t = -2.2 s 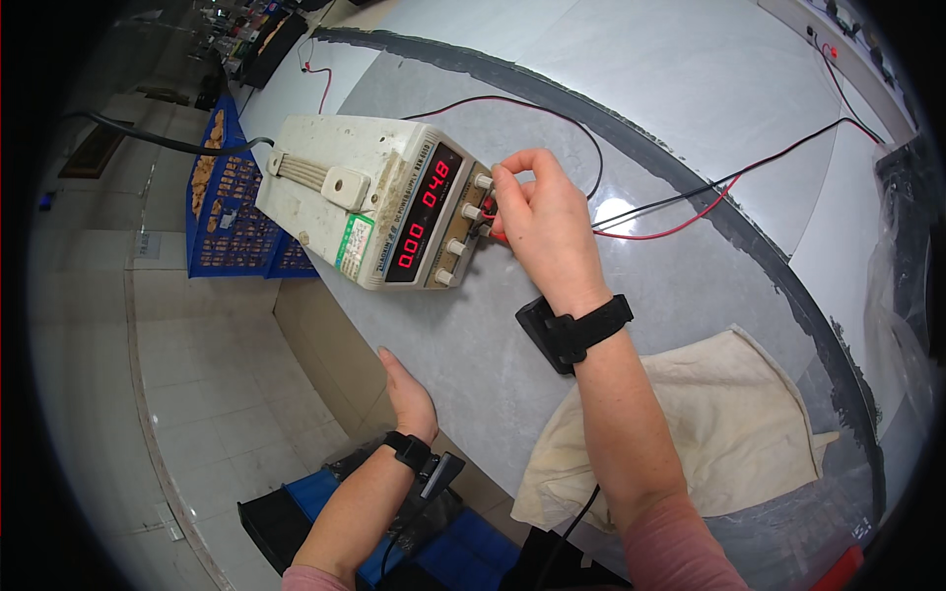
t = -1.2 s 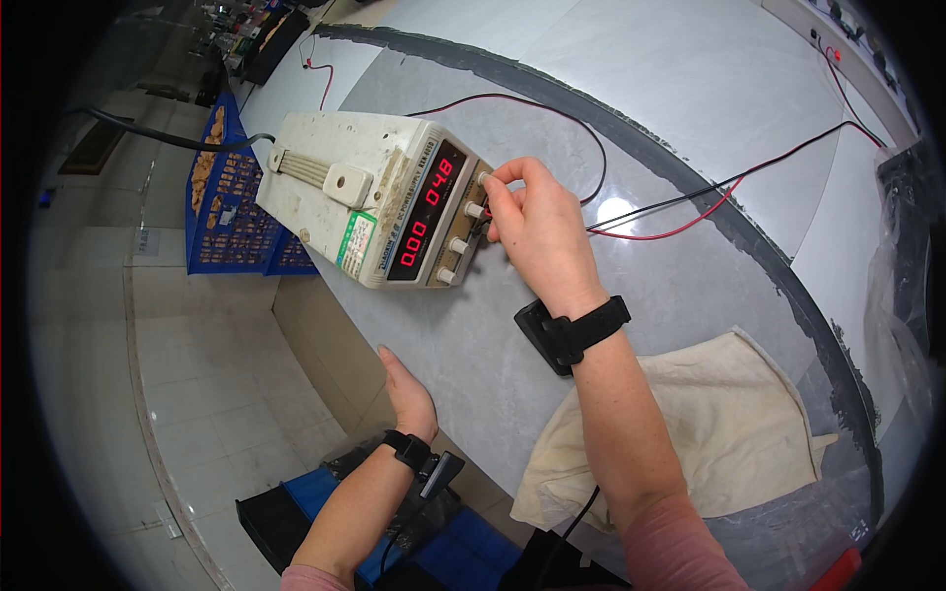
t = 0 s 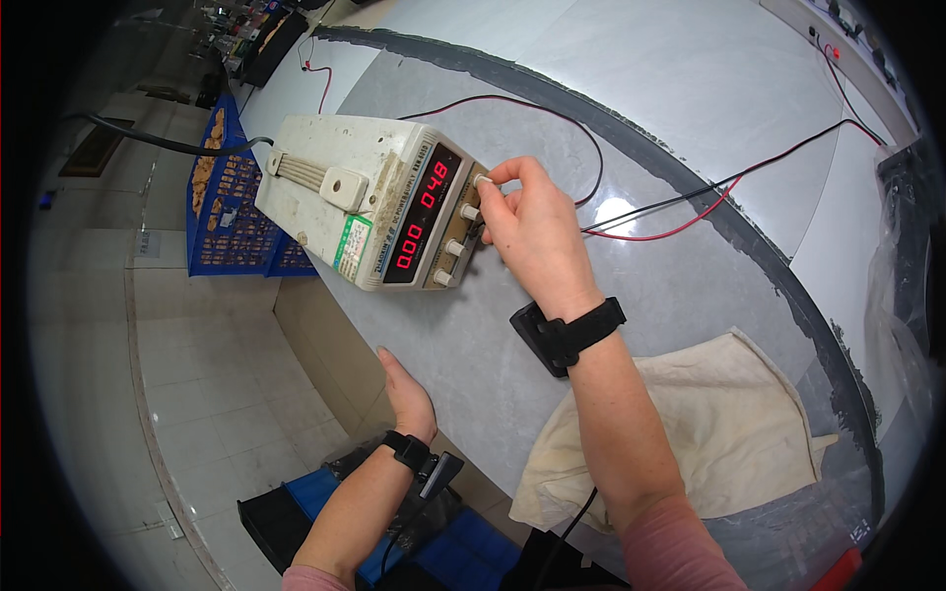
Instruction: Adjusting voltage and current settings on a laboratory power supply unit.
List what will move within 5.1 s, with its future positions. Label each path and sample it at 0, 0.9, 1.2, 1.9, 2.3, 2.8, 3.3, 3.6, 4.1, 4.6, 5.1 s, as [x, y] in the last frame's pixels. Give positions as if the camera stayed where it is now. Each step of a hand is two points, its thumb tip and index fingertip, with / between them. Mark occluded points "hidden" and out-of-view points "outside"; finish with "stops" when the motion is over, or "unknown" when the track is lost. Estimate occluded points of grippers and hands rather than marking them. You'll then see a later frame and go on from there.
right hand: [488, 186]/[499, 187] [487, 184]/[496, 190] [486, 186]/[497, 188] [491, 185]/[508, 177] [493, 180]/[509, 178] [507, 165]/[514, 170] [525, 134]/[521, 142] [500, 154]/[497, 159] [481, 178]/[493, 179] stops

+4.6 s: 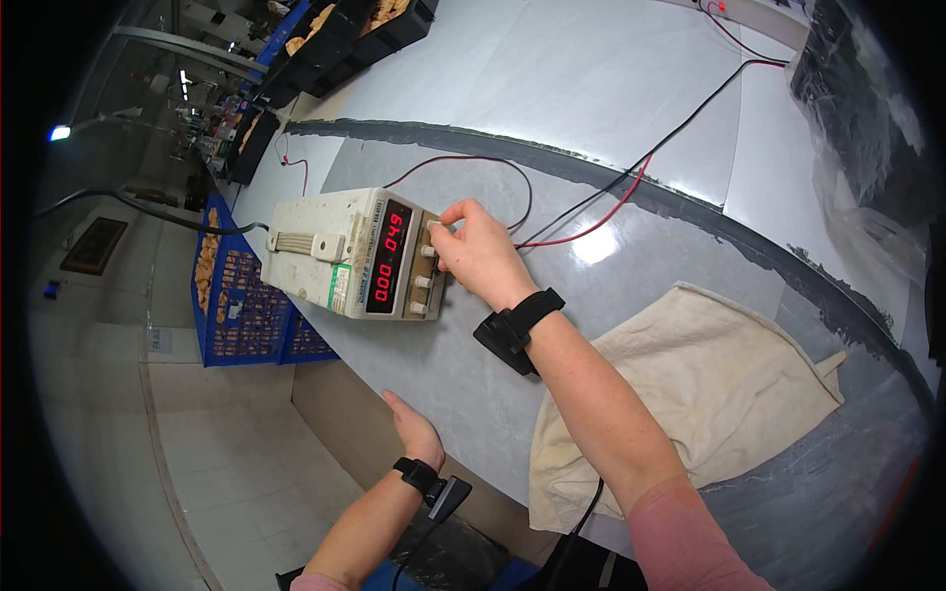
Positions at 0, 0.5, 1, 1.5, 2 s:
right hand: [436, 227]/[447, 227] [437, 225]/[443, 228] [436, 224]/[442, 227] [441, 198]/[459, 192] outside

